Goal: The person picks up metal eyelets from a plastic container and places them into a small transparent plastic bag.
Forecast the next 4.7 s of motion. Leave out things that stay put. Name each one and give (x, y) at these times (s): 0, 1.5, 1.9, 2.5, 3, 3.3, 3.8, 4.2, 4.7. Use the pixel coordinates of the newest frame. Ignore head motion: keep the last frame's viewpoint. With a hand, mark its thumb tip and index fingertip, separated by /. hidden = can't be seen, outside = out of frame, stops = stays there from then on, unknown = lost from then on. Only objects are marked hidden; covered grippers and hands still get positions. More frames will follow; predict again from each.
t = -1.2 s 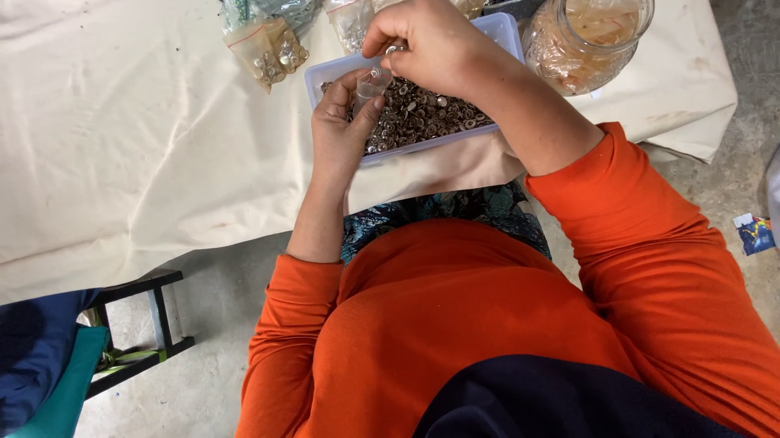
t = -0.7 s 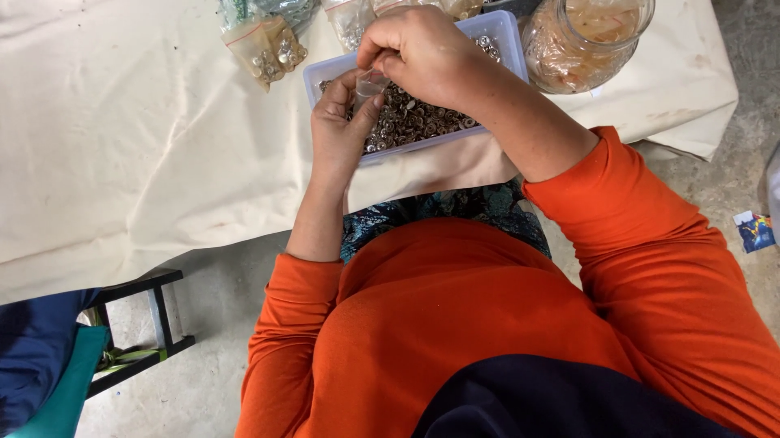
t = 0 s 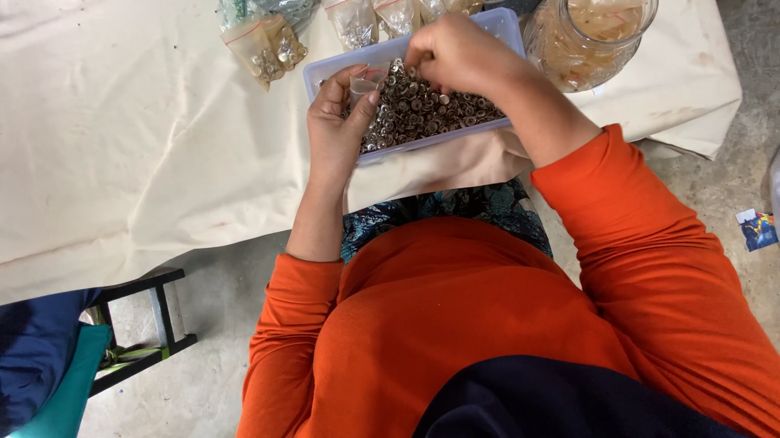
pinch of metal eyelets: hidden hidden hidden (420, 53) (391, 52) (387, 55) hidden hidden hidden
right hand: (418, 70)/(409, 69) (375, 68)/(357, 71) (432, 118)/(412, 73) (415, 64)/(407, 63) (388, 65)/(373, 58) (379, 70)/(368, 62) (378, 69)/(365, 67) (378, 54)/(365, 55) (418, 87)/(410, 83)

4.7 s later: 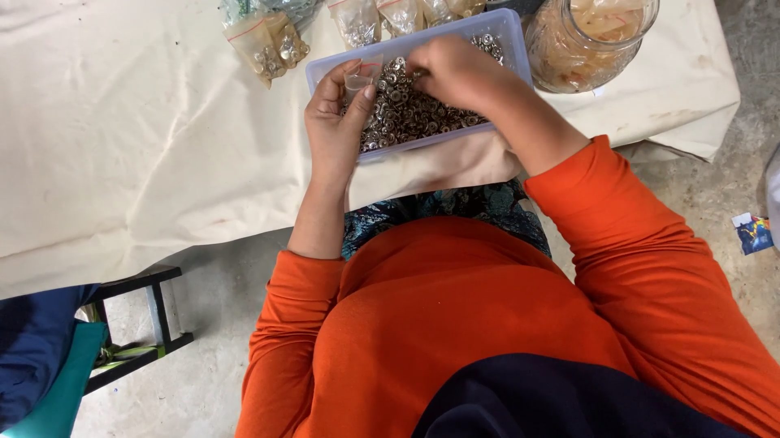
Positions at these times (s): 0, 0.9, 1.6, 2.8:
left hand: (371, 88)/(359, 64) (383, 92)/(371, 66) stops
right hand: (421, 85)/(413, 82) (389, 58)/(385, 59) (378, 53)/(365, 52) (384, 69)/(369, 59)

